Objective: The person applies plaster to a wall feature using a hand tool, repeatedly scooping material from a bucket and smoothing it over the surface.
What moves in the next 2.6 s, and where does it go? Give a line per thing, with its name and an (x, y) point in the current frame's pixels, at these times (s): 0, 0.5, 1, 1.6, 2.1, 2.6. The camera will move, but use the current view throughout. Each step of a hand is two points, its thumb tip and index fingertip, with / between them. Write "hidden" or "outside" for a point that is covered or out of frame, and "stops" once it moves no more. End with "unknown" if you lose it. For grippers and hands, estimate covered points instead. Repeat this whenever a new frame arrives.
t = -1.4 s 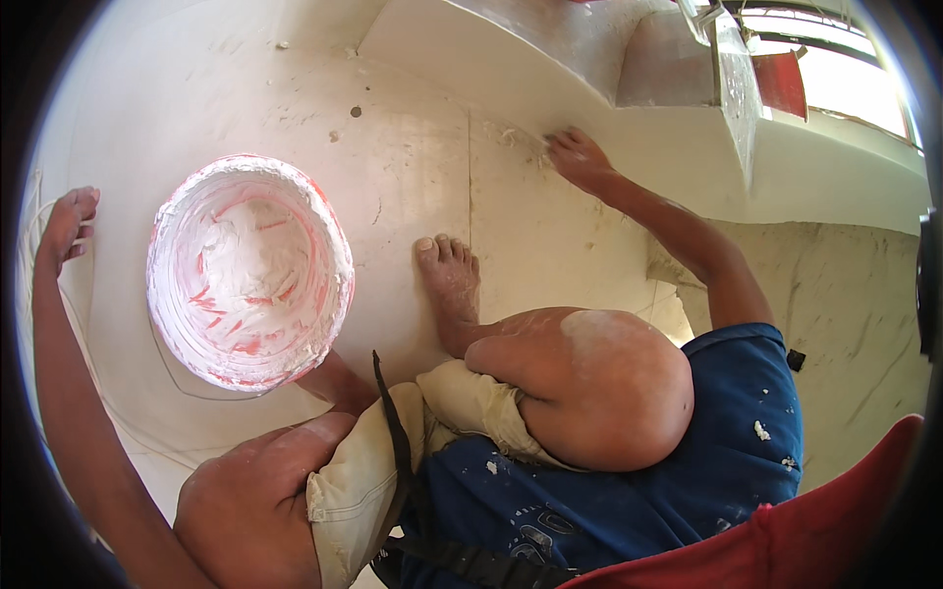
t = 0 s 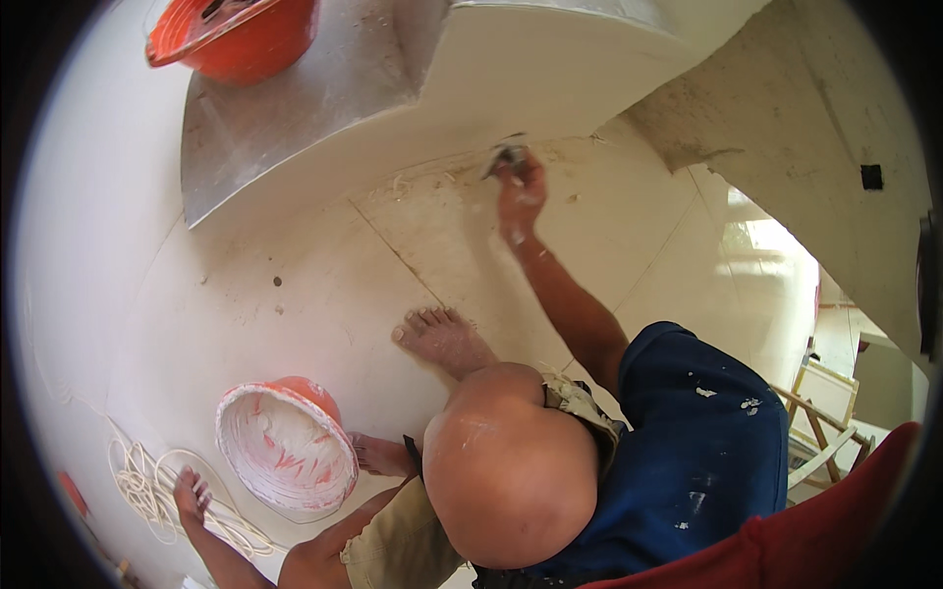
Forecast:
plaster-coated orange bucket: (287, 445) (287, 445) (287, 445) (282, 452) outside hidden
small metal plastering trowel: (505, 159) (556, 101) (593, 73) (496, 252) (798, 368) (750, 566)
left hand: (188, 478)/(189, 475) (190, 481)/(191, 477) (169, 445)/(165, 438) (289, 499)/(282, 494) outside outside
right hand: (497, 165)/(514, 152) (560, 114)/(579, 105) (584, 99)/(602, 80) (502, 259)/(491, 231) (797, 371)/(783, 321) (753, 585)/(747, 528)

